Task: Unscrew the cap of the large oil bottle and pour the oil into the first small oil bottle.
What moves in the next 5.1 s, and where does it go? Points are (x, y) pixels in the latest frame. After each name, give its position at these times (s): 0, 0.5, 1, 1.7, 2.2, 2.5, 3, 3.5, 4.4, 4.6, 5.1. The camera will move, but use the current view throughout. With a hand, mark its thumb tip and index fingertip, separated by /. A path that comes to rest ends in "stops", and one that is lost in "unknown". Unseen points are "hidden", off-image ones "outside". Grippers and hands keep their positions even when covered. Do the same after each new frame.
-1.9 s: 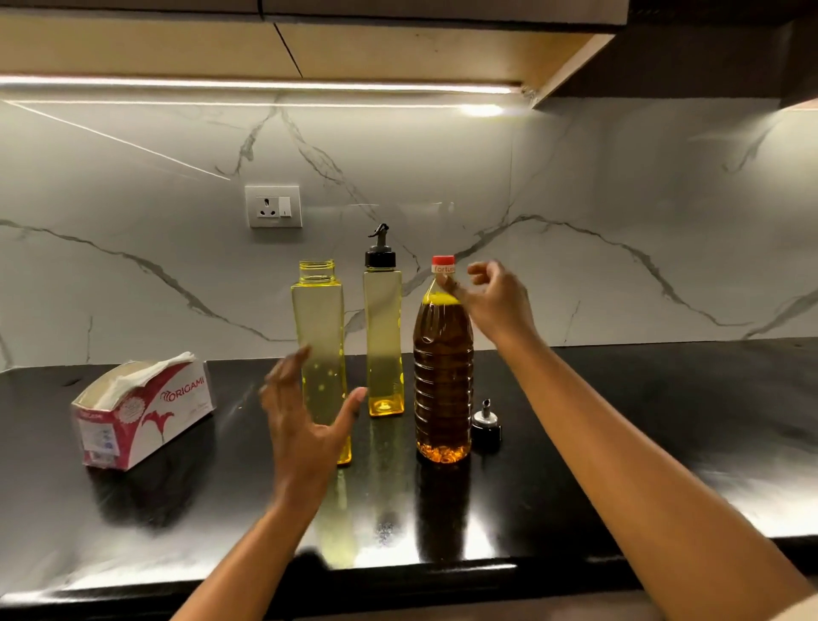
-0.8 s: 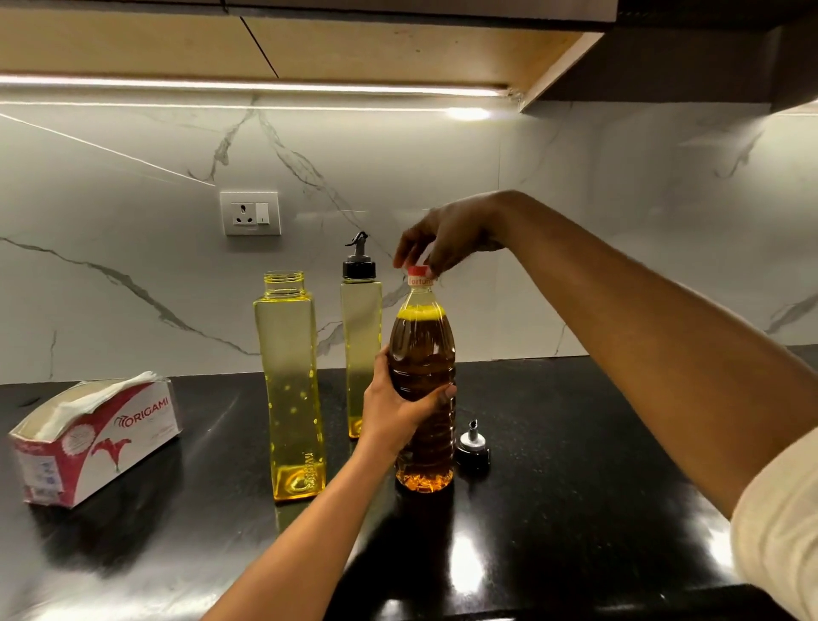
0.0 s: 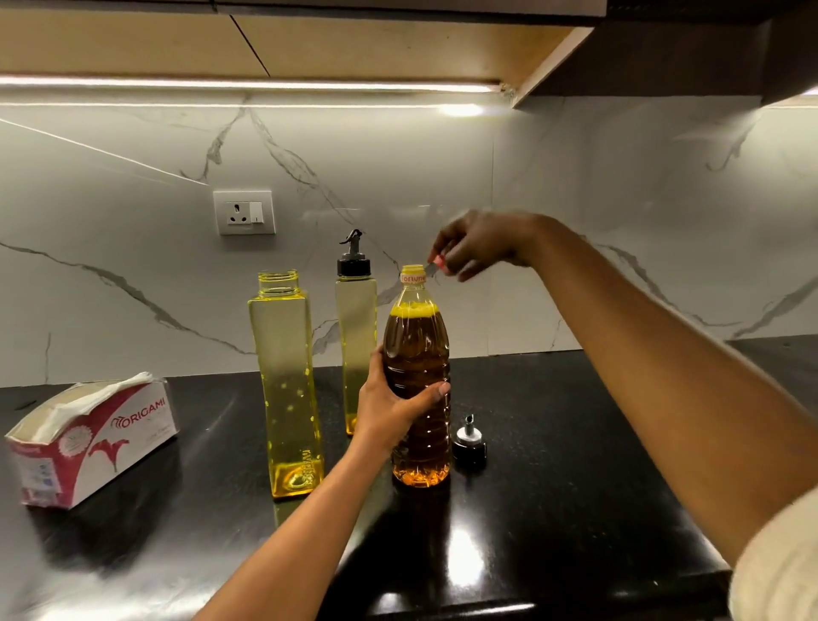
large ribbed oil bottle: (418, 378) (418, 378) (419, 379) (415, 381) (414, 386) (414, 359) (416, 335) (419, 310) (437, 257) stops
red bottle cap: (438, 261) (508, 449) (508, 456) stops
square yellow oil bottle: (288, 388) (288, 388) (288, 388) (289, 388) (300, 399) (306, 408) (314, 405) (322, 401) stops
left hand: (448, 387)/(400, 343) (452, 388)/(398, 348) (445, 402)/(371, 341) (308, 352)/(259, 322) (313, 379)/(299, 357) (325, 382)/(308, 361) (322, 380)/(315, 356) (330, 379)/(323, 354) stops
right hand: (443, 267)/(430, 261) (514, 462)/(503, 442) (484, 362)/(485, 361) (384, 292)/(394, 296) (380, 282)/(387, 296) (354, 262)/(371, 277) (338, 266)/(354, 270) (344, 268)/(358, 269) (339, 256)/(353, 255) stops

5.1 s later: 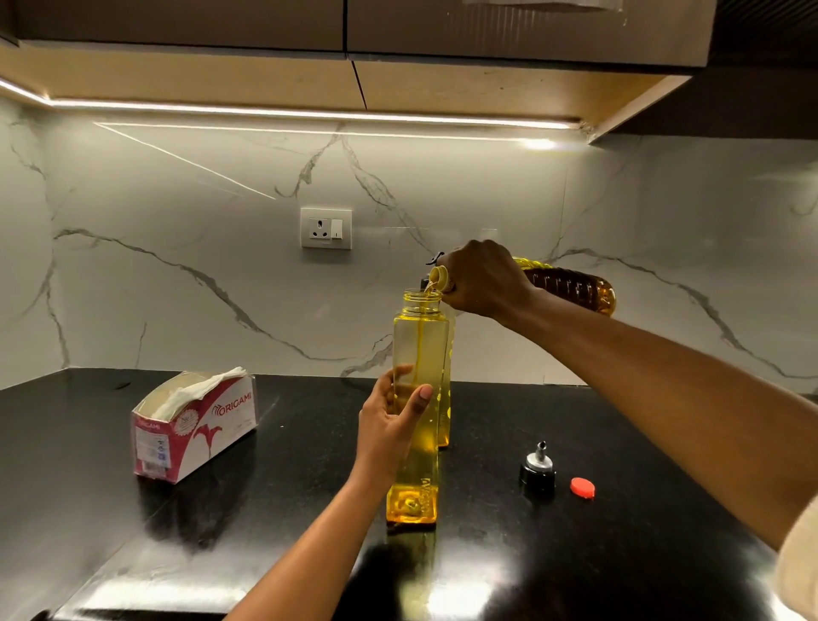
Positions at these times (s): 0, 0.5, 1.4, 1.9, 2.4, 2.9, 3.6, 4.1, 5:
large ribbed oil bottle: (533, 282) (534, 280) (533, 277) (529, 271) (525, 268) (519, 264) (516, 259) (514, 258) (514, 253)

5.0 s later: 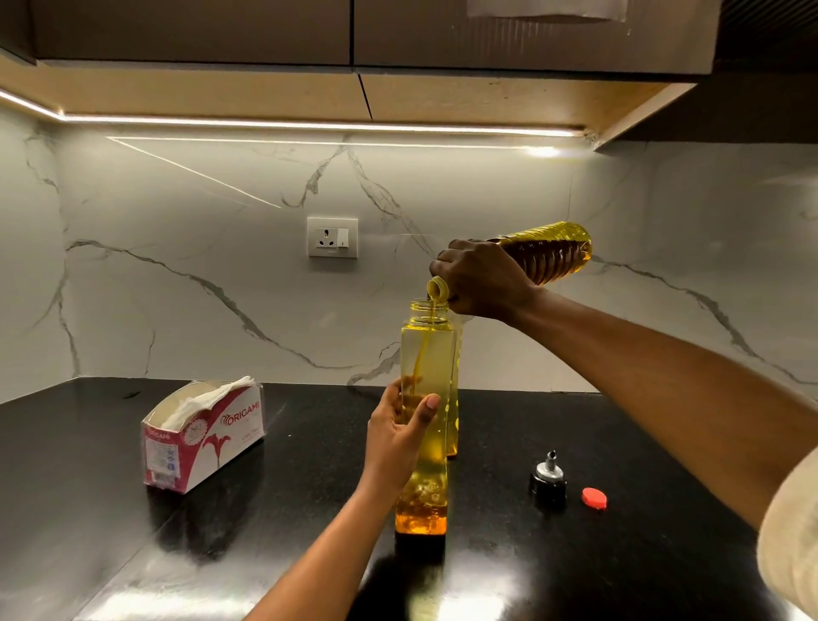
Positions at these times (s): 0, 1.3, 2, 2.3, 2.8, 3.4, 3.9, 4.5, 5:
large ribbed oil bottle: (521, 261) (519, 256) (518, 253) (517, 252) (517, 249) (516, 247) stops

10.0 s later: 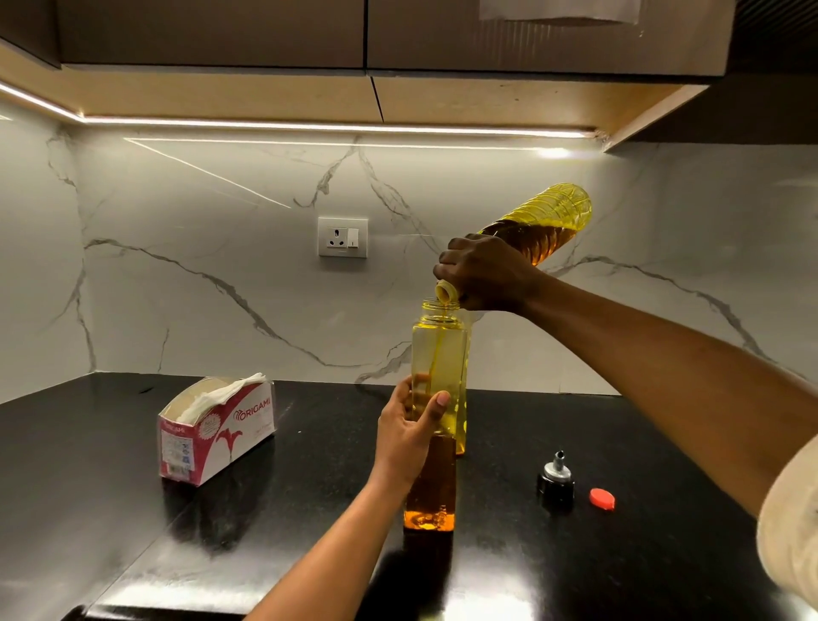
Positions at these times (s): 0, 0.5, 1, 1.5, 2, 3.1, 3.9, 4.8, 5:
large ribbed oil bottle: (519, 238) (519, 237) (520, 237) (520, 236) (519, 236) (521, 236) (523, 240) (543, 281) (547, 292)
right hand: (448, 293)/(449, 279) (447, 295)/(448, 279) (443, 294)/(447, 280) (446, 292)/(448, 279) (446, 292)/(449, 280) (450, 294)/(450, 282) (454, 298)/(453, 286) (445, 290)/(458, 291) (448, 295)/(458, 294)

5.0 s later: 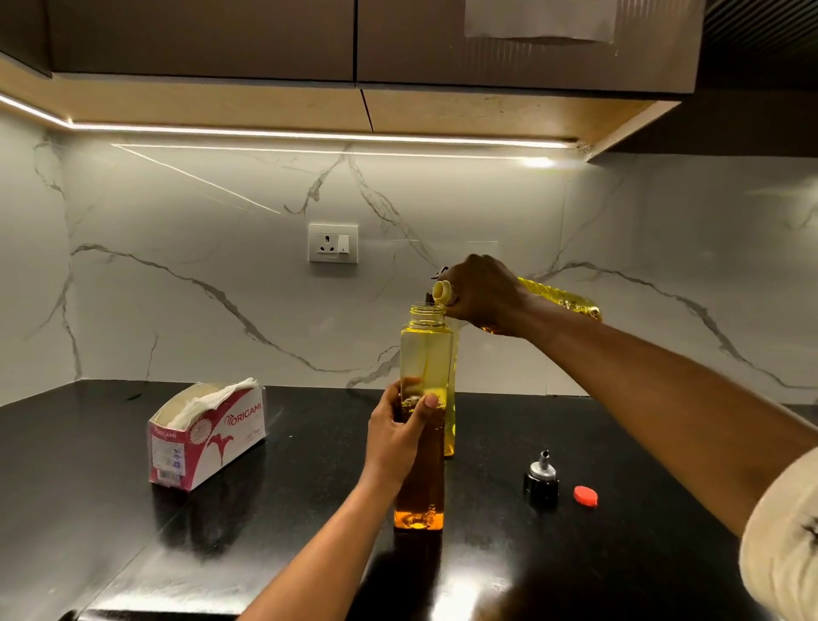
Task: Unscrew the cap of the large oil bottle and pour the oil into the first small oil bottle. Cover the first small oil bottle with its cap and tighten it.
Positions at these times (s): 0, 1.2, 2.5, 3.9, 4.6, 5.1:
large ribbed oil bottle: (529, 297) (522, 356) (520, 362) (509, 386) stops
black pour spout cap: (542, 479) (542, 479) (542, 479) (542, 479) (540, 470) (495, 342)
left hand: (439, 397)/(423, 384) (437, 397)/(422, 383) (436, 396)/(416, 381) (435, 403)/(417, 393) (432, 413)/(415, 398) (427, 423)/(413, 401)
right hand: (436, 300)/(446, 299) (450, 310)/(467, 309) (493, 284)/(502, 300) (504, 319)/(533, 312) (525, 491)/(534, 449) (485, 357)/(485, 328)

